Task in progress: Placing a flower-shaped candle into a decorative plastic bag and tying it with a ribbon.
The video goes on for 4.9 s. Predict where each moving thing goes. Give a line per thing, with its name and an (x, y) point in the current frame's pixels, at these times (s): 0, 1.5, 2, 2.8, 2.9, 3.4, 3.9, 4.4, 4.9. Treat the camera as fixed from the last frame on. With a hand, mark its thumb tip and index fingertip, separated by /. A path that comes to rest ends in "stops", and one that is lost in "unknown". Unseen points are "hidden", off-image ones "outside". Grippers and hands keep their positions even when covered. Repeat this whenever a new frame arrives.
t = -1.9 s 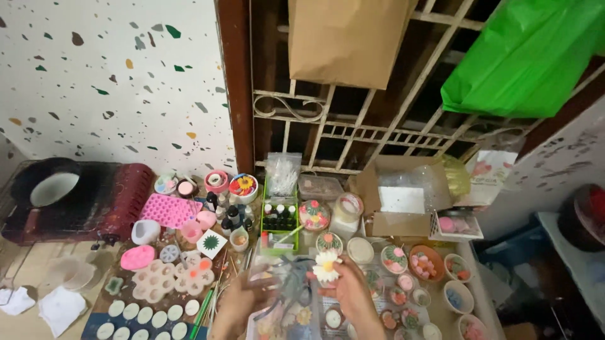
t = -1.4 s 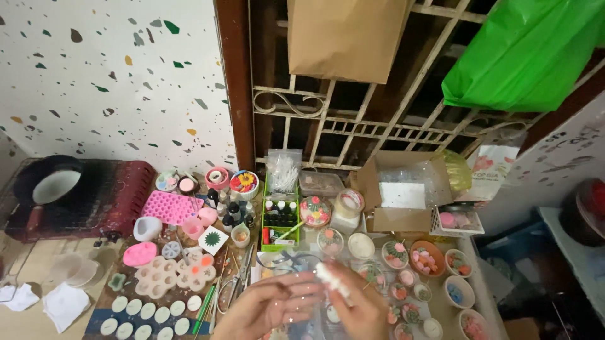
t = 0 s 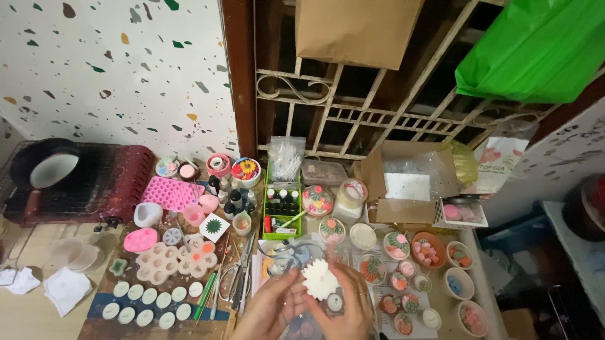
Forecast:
white daisy-shaped candle: (320, 280) (310, 267) (307, 264) (315, 262) (316, 260) (322, 251) (318, 251) (316, 248) (338, 223)
clear dotted plastic bag: (307, 295) (305, 284) (304, 274) (313, 275) (313, 275) (313, 271) (320, 258) (319, 251) (334, 244)
left hand: (291, 271)/(303, 274) (305, 281)/(310, 269) (301, 278)/(305, 267) (310, 267)/(317, 256) (311, 266)/(318, 250) (292, 263)/(295, 256) (315, 273)/(313, 259) (317, 277)/(316, 258) (290, 264)/(291, 252)
right hand: (311, 295)/(333, 266) (313, 286)/(315, 271) (306, 298)/(307, 271) (323, 265)/(321, 259) (321, 264)/(319, 257) (325, 259)/(323, 250) (322, 260)/(320, 251) (322, 257)/(319, 251) (348, 224)/(343, 219)

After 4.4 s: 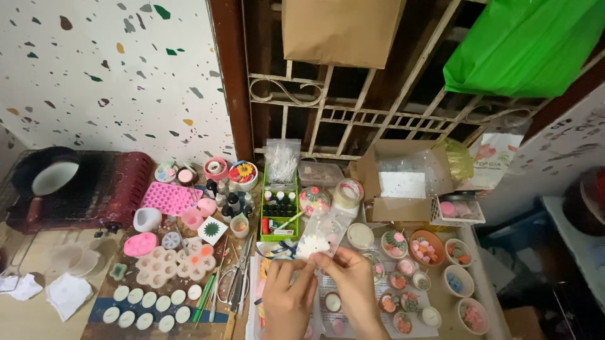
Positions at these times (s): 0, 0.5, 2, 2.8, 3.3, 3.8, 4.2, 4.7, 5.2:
white daisy-shaped candle: (313, 248) (334, 224) (310, 233) (295, 229) (283, 223) (330, 270) (324, 268) (319, 274) (320, 290)
clear dotted plastic bag: (316, 251) (331, 244) (312, 250) (318, 237) (301, 239) (325, 280) (324, 275) (326, 266) (325, 271)
left hand: (314, 277)/(312, 258) (288, 265)/(288, 254) (311, 236)/(314, 236) (295, 233)/(295, 240) (282, 221)/(281, 221) (327, 271)/(330, 268) (323, 274)/(325, 270) (326, 289)/(328, 276) (313, 284)/(322, 269)
right hand: (319, 257)/(316, 251) (343, 224)/(339, 219) (334, 258)/(317, 267) (308, 283)/(317, 238) (384, 279)/(390, 248) (356, 320)/(332, 303) (331, 322)/(326, 319) (324, 275)/(345, 233) (325, 276)/(353, 231)

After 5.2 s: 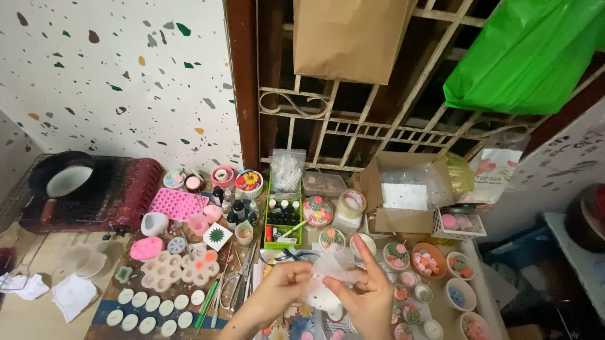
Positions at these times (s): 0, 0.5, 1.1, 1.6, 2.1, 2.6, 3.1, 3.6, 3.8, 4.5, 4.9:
white daisy-shaped candle: (323, 297) (319, 296) (312, 290) (307, 285) (295, 287) (240, 291) (232, 305) (290, 315) (292, 303) (305, 275) (307, 252)
clear dotted plastic bag: (328, 279) (324, 276) (315, 245) (310, 269) (298, 273) (235, 274) (228, 291) (285, 295) (288, 284) (308, 260) (311, 238)
light blue ribbon: hidden hidden hidden hidden hidden (294, 267) (293, 261) (316, 253) (313, 260) (321, 304) (328, 261)
left hand: (316, 290)/(326, 277) (322, 301)/(319, 278) (299, 266)/(301, 248) (308, 279)/(305, 266) (300, 280)/(299, 268) (235, 280)/(235, 272) (225, 292)/(230, 285) (277, 292)/(293, 275) (279, 286)/(289, 274) (298, 256)/(309, 252) (302, 233)/(314, 234)
right hand: (328, 283)/(356, 239) (320, 282)/(351, 244) (313, 256)/(315, 248) (322, 256)/(317, 254) (312, 262)/(314, 251) (299, 279)/(299, 273) (295, 268)/(295, 266) (313, 259)/(310, 256) (319, 262)/(317, 260) (319, 275)/(315, 256) (321, 250)/(314, 248)

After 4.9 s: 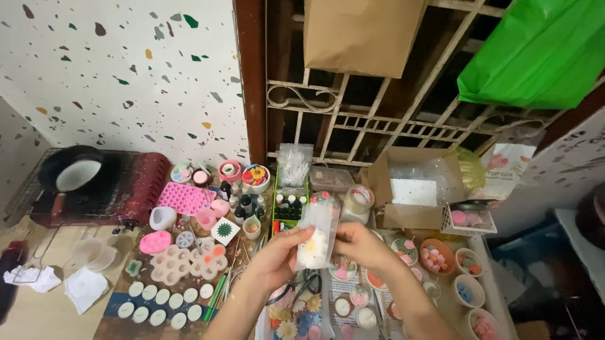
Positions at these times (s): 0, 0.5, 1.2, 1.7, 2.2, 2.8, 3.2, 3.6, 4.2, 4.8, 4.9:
white daisy-shaped candle: (312, 248) (265, 245) (309, 282) (315, 289) (313, 294) (316, 296) (317, 295) (317, 297) (314, 297) stops
clear dotted plastic bag: (317, 234) (265, 230) (314, 267) (320, 275) (319, 278) (321, 282) (322, 283) (322, 286) (319, 288) (316, 290) (315, 291)
light blue ribbon: (333, 257) (341, 203) hidden hidden hidden hidden hidden hidden hidden hidden hidden
left hand: (308, 229)/(320, 231) (261, 229)/(270, 224) (317, 255)/(317, 255) (328, 265)/(323, 264) (329, 271)/(324, 270) (330, 273)/(324, 274) (331, 272)/(327, 272) (330, 274)/(326, 270) (324, 271)/(321, 271) (321, 275)/(320, 275) (320, 276)/(318, 276)
right hand: (326, 246)/(319, 245) (355, 209)/(352, 210) (336, 261)/(331, 261) (337, 271)/(332, 269) (338, 278)/(335, 275) (339, 275)/(335, 272) (337, 278)/(334, 277) (335, 279)/(332, 278) (333, 277)/(328, 275) (330, 279)/(325, 276) (328, 281)/(323, 276)

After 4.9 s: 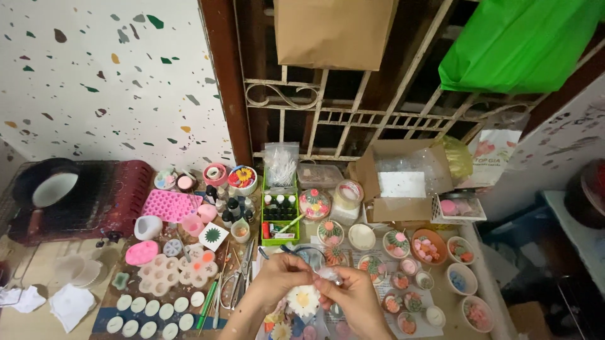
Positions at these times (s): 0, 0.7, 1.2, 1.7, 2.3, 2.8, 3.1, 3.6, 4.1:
white daisy-shaped candle: (303, 299) (310, 287) (311, 290) (319, 285) (320, 261) (338, 244) (339, 253) (337, 279) (333, 300)
clear dotted plastic bag: (307, 293) (313, 283) (314, 285) (323, 275) (322, 251) (332, 237) (335, 245) (337, 270) (339, 290)
light blue ribbon: hidden (302, 251) (302, 250) (303, 249) (335, 248) (329, 255) (315, 241) (327, 267) (330, 268)
left hand: (312, 277)/(310, 276) (271, 231)/(272, 233) (321, 264)/(322, 263) (327, 264)/(323, 261) (321, 247)/(316, 246) (322, 231)/(316, 233) (329, 236)/(321, 239) (334, 253)/(327, 252) (347, 274)/(337, 270)
right hand: (319, 281)/(315, 277) (329, 266)/(326, 268) (330, 267)/(327, 267) (336, 266)/(334, 244) (355, 264)/(355, 258) (318, 324)/(316, 313) (315, 324)/(313, 312) (351, 253)/(352, 248) (335, 231)/(326, 234)

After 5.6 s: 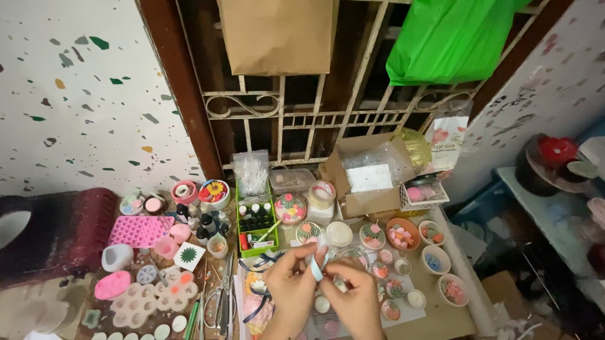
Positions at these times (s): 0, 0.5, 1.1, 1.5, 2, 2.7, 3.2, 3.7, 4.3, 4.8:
white daisy-shaped candle: hidden hidden hidden (338, 285) (342, 276) (352, 289) (347, 300) (340, 307) (334, 316) (326, 333)
clear dotted plastic bag: (324, 264) (325, 261) (335, 265) (337, 277) (342, 269) (351, 279) (348, 291) (340, 298) (335, 306) (327, 321)
light blue ribbon: (316, 270) (316, 271) (320, 271) (338, 269) (346, 255) (353, 265) (357, 267) (344, 278) (340, 292) (334, 295)
left hand: (322, 253)/(315, 249) (317, 250)/(312, 251) (320, 254)/(316, 254) (328, 260)/(323, 259) (324, 269)/(320, 247) (317, 268)/(319, 273) (337, 259)/(332, 265) (330, 260)/(337, 267) (327, 278)/(333, 288) (316, 254)/(326, 251)
right hand: (323, 282)/(322, 271) (332, 268)/(331, 264) (336, 275)/(338, 269) (353, 264)/(353, 261) (375, 248)/(372, 239) (396, 252)/(391, 234) (390, 262)/(383, 245) (402, 273)/(400, 263) (397, 273)/(384, 267) (323, 308)/(324, 306)

